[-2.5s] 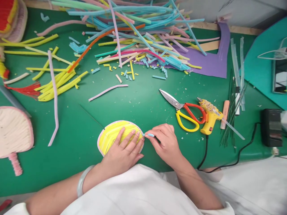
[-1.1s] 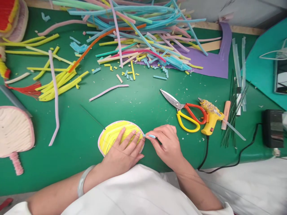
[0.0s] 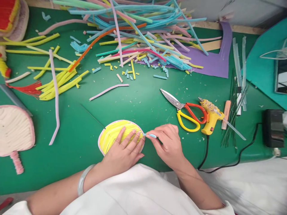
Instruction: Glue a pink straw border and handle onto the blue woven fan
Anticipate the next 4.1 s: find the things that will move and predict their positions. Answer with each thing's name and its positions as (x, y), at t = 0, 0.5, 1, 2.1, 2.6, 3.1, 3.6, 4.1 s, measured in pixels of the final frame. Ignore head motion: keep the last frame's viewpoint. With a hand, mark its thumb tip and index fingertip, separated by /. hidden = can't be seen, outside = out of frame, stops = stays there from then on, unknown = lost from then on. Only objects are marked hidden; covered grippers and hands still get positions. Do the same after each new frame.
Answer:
short light blue straw piece: (151, 136) (151, 135) (150, 135) (168, 126) (189, 115) (221, 110) (152, 96) hidden
right hand: (150, 134)/(147, 136) (149, 134)/(147, 135) (149, 134)/(147, 135) (169, 125)/(168, 128) (190, 114)/(190, 120) (219, 108)/(208, 113) (149, 97)/(151, 98) (94, 92)/(87, 91)

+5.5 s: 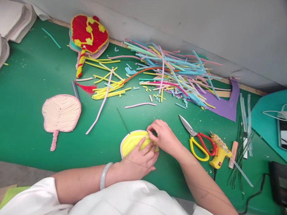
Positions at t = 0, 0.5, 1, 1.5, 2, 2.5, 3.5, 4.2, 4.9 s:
round blue and yellow woven fan with pink border: (139, 148) (139, 148) (139, 148) (139, 148) (139, 148) (139, 149) (142, 152) (144, 155) (137, 145)
left hand: (156, 168)/(158, 153) (156, 169)/(158, 154) (156, 168)/(158, 153) (157, 167)/(158, 154) (156, 163)/(164, 150) (154, 157)/(159, 138) (151, 150)/(158, 139) (143, 144)/(135, 147) (128, 132)/(130, 132)
right hand: (150, 130)/(149, 132) (178, 130)/(178, 134) (180, 132)/(183, 134) (187, 129)/(183, 137) (195, 129)/(185, 139) (196, 130)/(186, 141) (199, 130)/(187, 141) (207, 135)/(192, 143) (207, 135)/(192, 143)

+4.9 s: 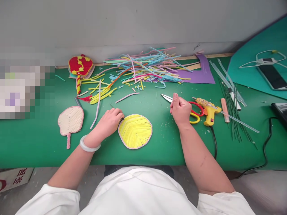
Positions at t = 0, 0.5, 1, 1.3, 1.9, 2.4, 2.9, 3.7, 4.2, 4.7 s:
round blue and yellow woven fan with pink border: (135, 131) (136, 133) (131, 88) (138, 96) (141, 107) (132, 121) (135, 131) (134, 132) (134, 134) (133, 135)
left hand: (121, 118)/(124, 119) (117, 121)/(120, 123) (126, 115)/(123, 115) (140, 121)/(134, 122) (132, 119)/(136, 110) (118, 108)/(121, 106) (133, 112)/(136, 109) (134, 114)/(139, 113) (133, 115)/(140, 115) (133, 117)/(140, 118)
right hand: (175, 94)/(171, 108) (175, 94)/(171, 108) (176, 94)/(171, 107) (173, 101)/(153, 105) (154, 109)/(150, 107) (146, 114)/(145, 107) (144, 117)/(146, 111) (144, 118)/(142, 115) (144, 119)/(141, 117) (143, 121)/(140, 120)

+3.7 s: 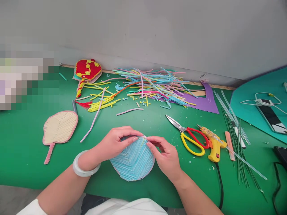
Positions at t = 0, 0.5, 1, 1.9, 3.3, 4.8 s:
round blue and yellow woven fan with pink border: (133, 158) (133, 160) (131, 162) (130, 163) (131, 164) (144, 151)
left hand: (137, 137)/(143, 136) (136, 139)/(143, 139) (136, 141)/(142, 142) (136, 142)/(142, 144) (138, 142)/(142, 144) (138, 132)/(139, 132)
right hand: (148, 144)/(146, 140) (148, 145)/(144, 141) (146, 146)/(142, 144) (144, 147)/(143, 144) (143, 147)/(144, 146) (157, 137)/(159, 136)

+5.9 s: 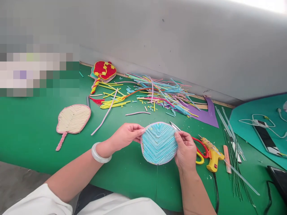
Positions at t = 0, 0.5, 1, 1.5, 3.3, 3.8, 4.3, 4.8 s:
round blue and yellow woven fan with pink border: (159, 143) (160, 144) (161, 145) (160, 145) (171, 162) (171, 161) (174, 154) (158, 144)
left hand: (149, 130)/(147, 134) (147, 127)/(151, 135) (147, 131)/(156, 135) (148, 133)/(154, 136) outside/(182, 170) (157, 209)/(182, 170) (162, 176)/(170, 146) (149, 135)/(149, 136)

